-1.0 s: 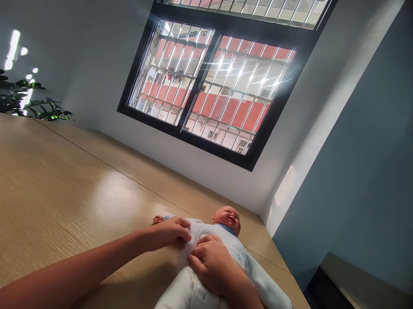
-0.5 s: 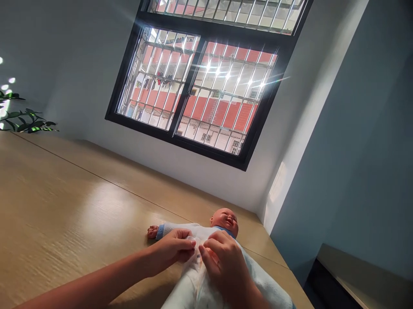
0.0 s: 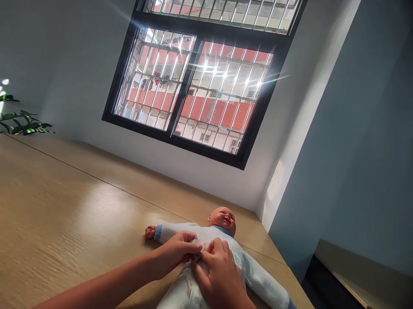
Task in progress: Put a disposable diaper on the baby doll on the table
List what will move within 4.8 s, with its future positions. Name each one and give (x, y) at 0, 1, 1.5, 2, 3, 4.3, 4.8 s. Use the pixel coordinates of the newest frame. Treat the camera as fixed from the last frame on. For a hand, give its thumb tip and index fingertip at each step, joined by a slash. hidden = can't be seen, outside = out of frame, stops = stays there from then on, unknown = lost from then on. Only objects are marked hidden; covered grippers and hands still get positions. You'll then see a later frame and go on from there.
white printed disposable diaper: (200, 279) (211, 307) (217, 305) (218, 308) stops
right hand: (195, 263)/(195, 262) (215, 252)/(214, 247) (230, 247)/(229, 245) (231, 257)/(244, 277) (232, 260)/(233, 273) (230, 261)/(230, 267) (233, 262)/(229, 266)

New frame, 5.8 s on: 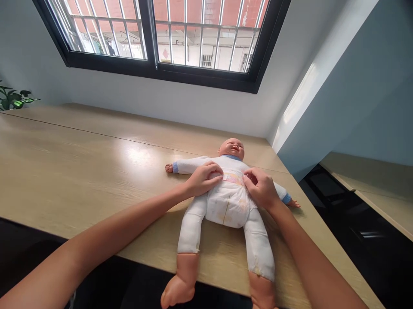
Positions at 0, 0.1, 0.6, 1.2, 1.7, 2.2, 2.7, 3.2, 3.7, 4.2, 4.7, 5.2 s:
left hand: (222, 177)/(225, 176) (220, 177)/(224, 177) (211, 191)/(227, 182) (211, 183)/(217, 184) (211, 182)/(216, 182) (210, 186)/(217, 178) (213, 179)/(217, 181) (210, 181)/(217, 182) (210, 180)/(215, 179) (222, 193)/(214, 187) (201, 204)/(203, 192) (208, 190)/(213, 178)
right hand: (246, 177)/(245, 177) (245, 178)/(246, 178) (250, 206)/(250, 198) (245, 199)/(250, 196) (244, 195)/(255, 197) (252, 202)/(255, 199) (243, 189)/(252, 196) (245, 197)/(254, 197) (242, 191)/(252, 195) (239, 193)/(236, 191) (243, 196)/(252, 202) (243, 196)/(249, 202)

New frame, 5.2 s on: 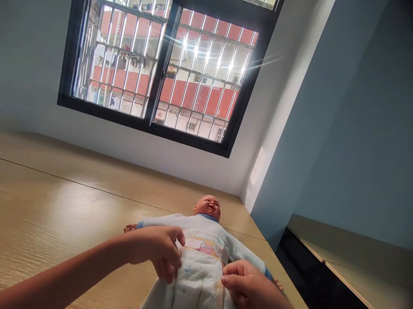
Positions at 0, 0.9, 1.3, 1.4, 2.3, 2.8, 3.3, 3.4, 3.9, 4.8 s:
white printed disposable diaper: (200, 276) (199, 278) (198, 280) (198, 280) (196, 283) (197, 284) (196, 285) (197, 284) (196, 285) (196, 278)
left hand: (176, 270)/(184, 249) (176, 305)/(171, 269) outside/(173, 272) outside/(173, 273) outside/(175, 268) (149, 301)/(172, 270) (158, 283)/(175, 261) (159, 273)/(171, 259) (174, 276)/(181, 253) (174, 278)/(176, 260)
right hand: (220, 279)/(227, 289) outside/(227, 304) outside/(210, 300) outside/(208, 298) outside outside outside/(229, 305) (230, 307)/(231, 305) (230, 295)/(224, 299) outside

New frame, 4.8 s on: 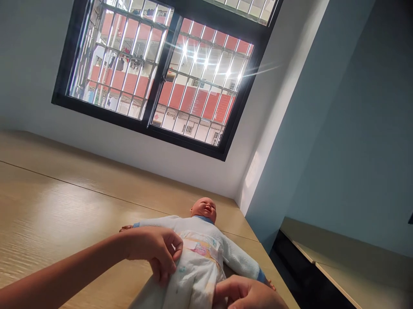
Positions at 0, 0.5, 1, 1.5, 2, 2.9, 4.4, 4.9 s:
left hand: (171, 277)/(172, 260) (183, 234)/(174, 236) (188, 258)/(199, 254) (180, 253)/(192, 250) (164, 264)/(187, 250) (172, 256)/(188, 250) (185, 273)/(199, 253) (188, 282)/(195, 240)
right hand: outside (232, 281)/(232, 284) (210, 258)/(201, 257) (217, 257)/(223, 275) (220, 271)/(229, 284) (225, 267)/(237, 279) (212, 257)/(204, 245) (209, 258)/(204, 245)

